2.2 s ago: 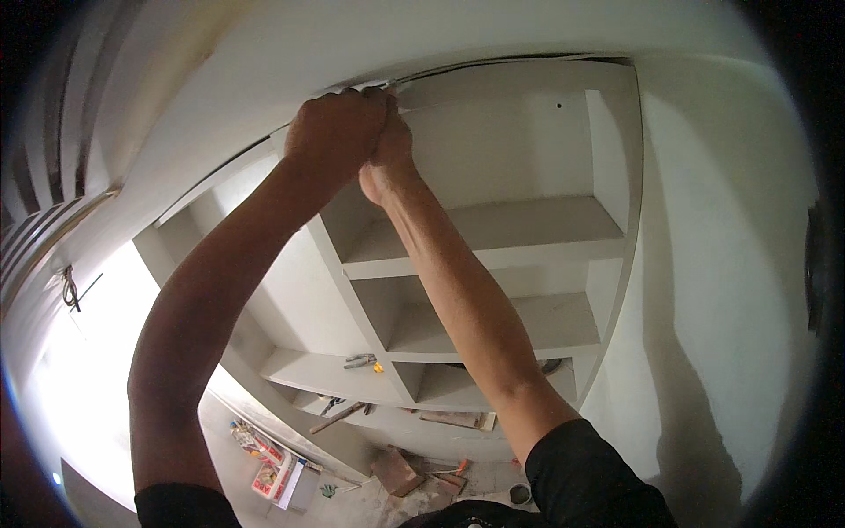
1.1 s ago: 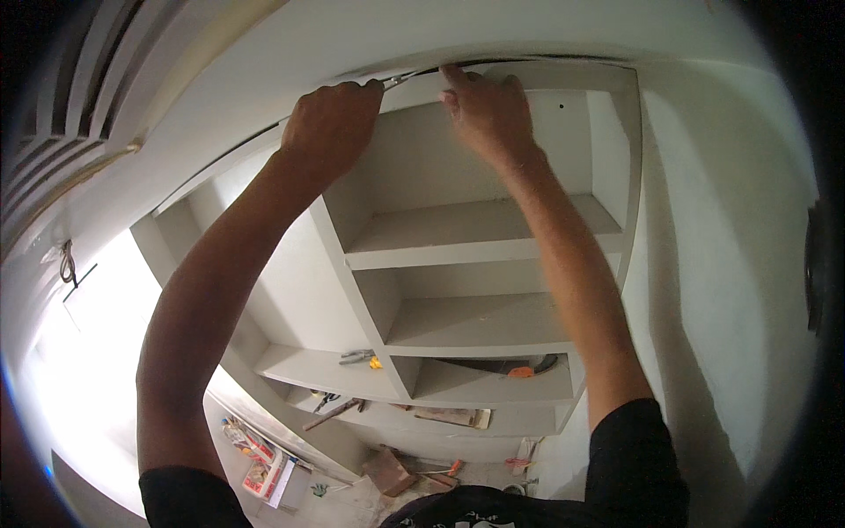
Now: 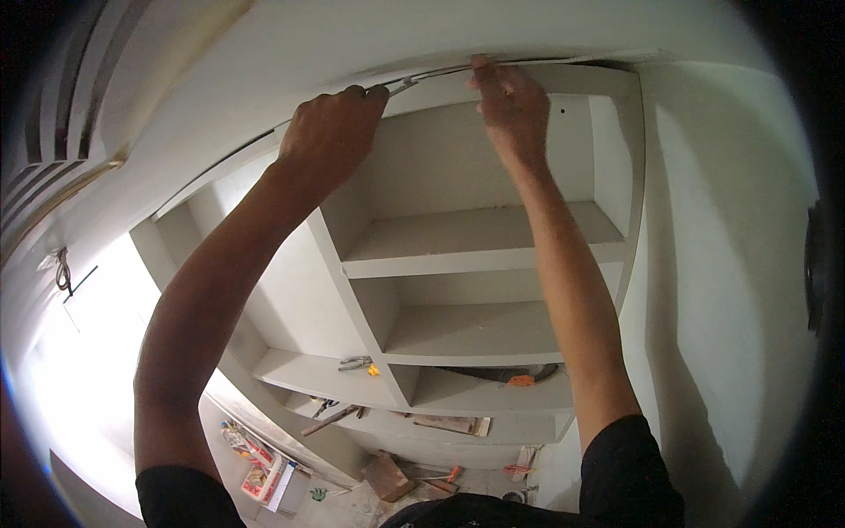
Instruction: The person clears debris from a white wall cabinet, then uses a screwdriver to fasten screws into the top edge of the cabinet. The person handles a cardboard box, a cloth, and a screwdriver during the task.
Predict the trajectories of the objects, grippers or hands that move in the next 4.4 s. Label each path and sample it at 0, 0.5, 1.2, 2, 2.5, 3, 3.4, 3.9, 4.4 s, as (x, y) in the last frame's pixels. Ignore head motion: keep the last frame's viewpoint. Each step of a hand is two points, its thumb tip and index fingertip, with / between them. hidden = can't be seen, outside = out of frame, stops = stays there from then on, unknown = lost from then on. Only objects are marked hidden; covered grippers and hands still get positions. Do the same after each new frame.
metal utility knife: (395, 87) (402, 83) (397, 87) (385, 94) (380, 94) (381, 90) (375, 93) stops
left hand: (367, 113)/(367, 99) (370, 103)/(372, 93) (376, 104)/(372, 100) (362, 113)/(355, 108) (358, 112)/(353, 104) (356, 110)/(353, 102) (344, 116)/(343, 105) (343, 123)/(375, 92) (341, 121)/(365, 98)
right hand: (473, 69)/(473, 71) (491, 64)/(486, 65) (496, 54)/(490, 82) (496, 52)/(486, 75) (497, 54)/(482, 73) (498, 53)/(486, 72) (498, 52)/(484, 72) (445, 88)/(431, 102) (393, 83)/(368, 102)

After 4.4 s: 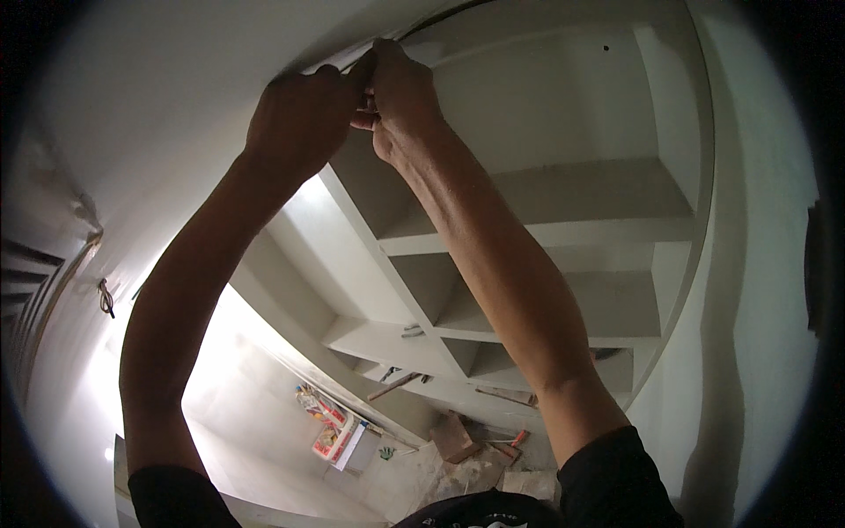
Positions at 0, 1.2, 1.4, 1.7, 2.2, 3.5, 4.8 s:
metal utility knife: (357, 61) (351, 69) (350, 70) (344, 74) (341, 77) (333, 82) (320, 93)
thin white edging strip: hidden (505, 43) (483, 46) (484, 3) (478, 0) (482, 220) hidden
left hand: (332, 104)/(354, 73) (313, 119)/(356, 66) (318, 115)/(361, 66) (313, 121)/(353, 69) (308, 127)/(348, 75) (302, 128)/(343, 79) (314, 132)/(327, 88)
right hand: (377, 49)/(354, 77) (412, 55)/(433, 55) (407, 39)/(427, 37) (425, 28)/(436, 32) (427, 26)/(430, 27) (412, 74)/(406, 51) (334, 86)/(309, 117)

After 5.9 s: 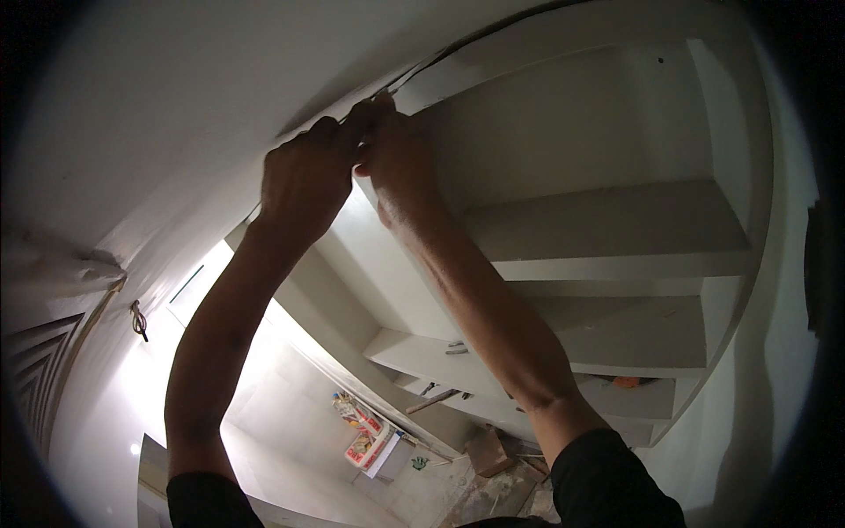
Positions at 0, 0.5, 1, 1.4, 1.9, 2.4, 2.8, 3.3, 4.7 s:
metal utility knife: (378, 95) (373, 95) (362, 119) (354, 126) (373, 111) (374, 100) (374, 96) (379, 95) (370, 100)
left hand: (350, 144)/(366, 110) (335, 141)/(356, 107) (341, 159)/(353, 127) (339, 165)/(346, 131) (343, 157)/(359, 115) (343, 150)/(358, 105) (363, 147)/(363, 110) (361, 147)/(363, 104) (366, 169)/(359, 115)
right hand: (379, 98)/(353, 125) (383, 99)/(383, 104) (447, 92)/(471, 46) (424, 91)/(435, 60) (408, 82)/(411, 70) (377, 128)/(368, 139) (384, 99)/(354, 127) (383, 98)/(357, 128) (376, 108)/(342, 139)

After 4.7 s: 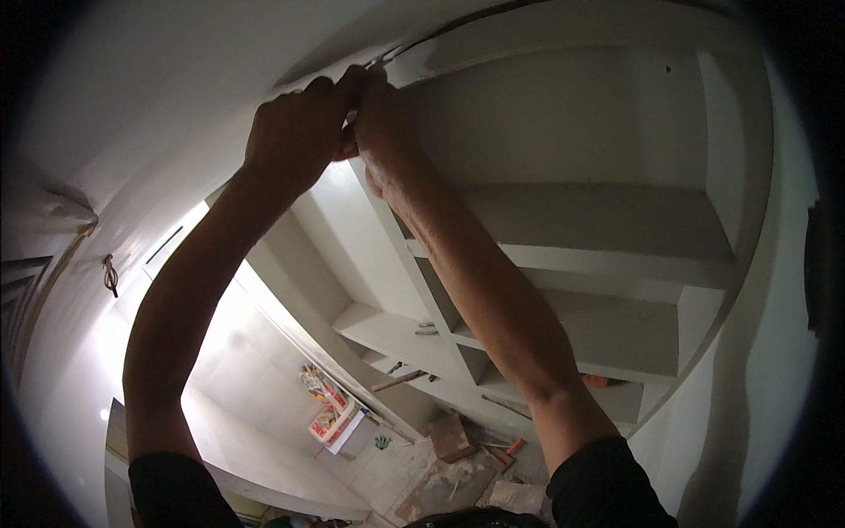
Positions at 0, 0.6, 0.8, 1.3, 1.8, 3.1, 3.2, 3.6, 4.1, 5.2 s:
metal utility knife: (370, 65) (366, 68) (365, 69) (355, 74) (350, 79) (338, 87) (342, 81) (338, 83) (333, 93) (320, 96)
left hand: (356, 134)/(356, 78) (355, 141)/(350, 82) (349, 138)/(351, 81) (342, 140)/(342, 87) (318, 110)/(343, 77) (309, 124)/(324, 91) (306, 124)/(326, 89) (301, 122)/(324, 89) (300, 128)/(318, 98) (295, 131)/(314, 99)
right hand: (374, 72)/(335, 101) (370, 73)/(336, 97) (372, 72)/(338, 94) (362, 81)/(329, 110) (419, 69)/(424, 56) (428, 76)/(420, 44) stops

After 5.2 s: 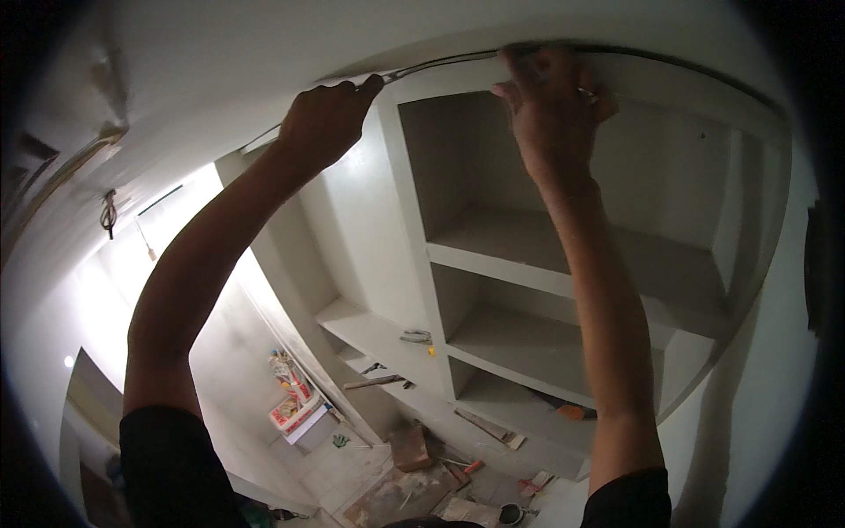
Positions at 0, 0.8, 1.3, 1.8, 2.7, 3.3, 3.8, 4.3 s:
metal utility knife: (383, 81) (376, 84) (371, 82) (375, 86) (361, 91) (358, 95) (359, 113) (372, 380)
left hand: (349, 109)/(375, 82) (343, 110)/(364, 85) (339, 111)/(358, 88) (342, 110)/(359, 88) (336, 115)/(354, 90) (326, 120)/(345, 95) (330, 143)/(335, 124) (365, 394)/(369, 399)
right hand: (502, 89)/(507, 59) (503, 90)/(511, 59) (502, 91)/(508, 61) (504, 90)/(507, 61) (505, 91)/(509, 60) (511, 91)/(512, 62) (512, 93)/(512, 63) (452, 92)/(439, 74)

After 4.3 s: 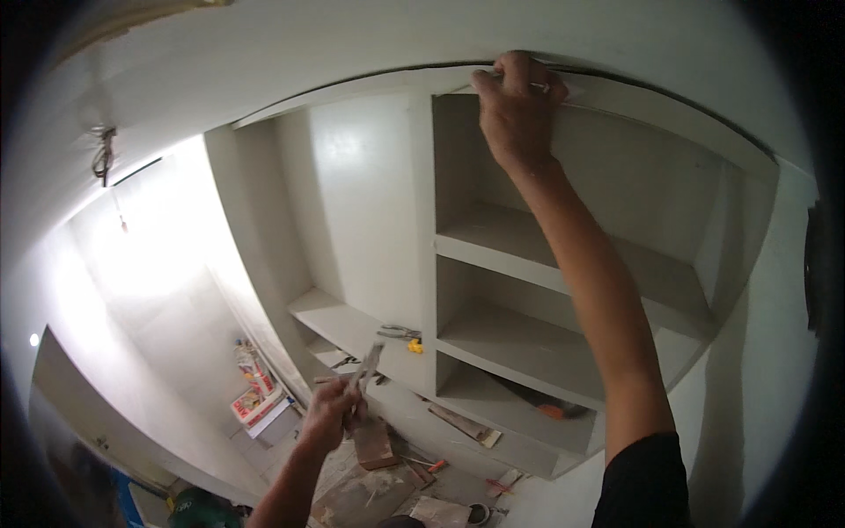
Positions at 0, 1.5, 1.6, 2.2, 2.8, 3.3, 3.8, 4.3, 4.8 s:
metal utility knife: (363, 374) (401, 488) (394, 491) (403, 504) (418, 480) (355, 371) (380, 254) (473, 88) (500, 67)
left hand: (356, 388)/(359, 394) (404, 491)/(399, 501) (399, 491)/(392, 504) (409, 499)/(410, 503) (423, 478)/(420, 482) (363, 382)/(362, 369) (372, 270)/(368, 250) (446, 104)/(454, 86) (472, 86)/(455, 79)
right hand: (485, 92)/(477, 72) (533, 105)/(512, 65) (520, 105)/(500, 66) (575, 119)/(577, 76) (669, 135)/(670, 101) (670, 127)/(670, 96) (680, 131)/(687, 113) (521, 129)/(503, 132) (493, 70)/(472, 57)

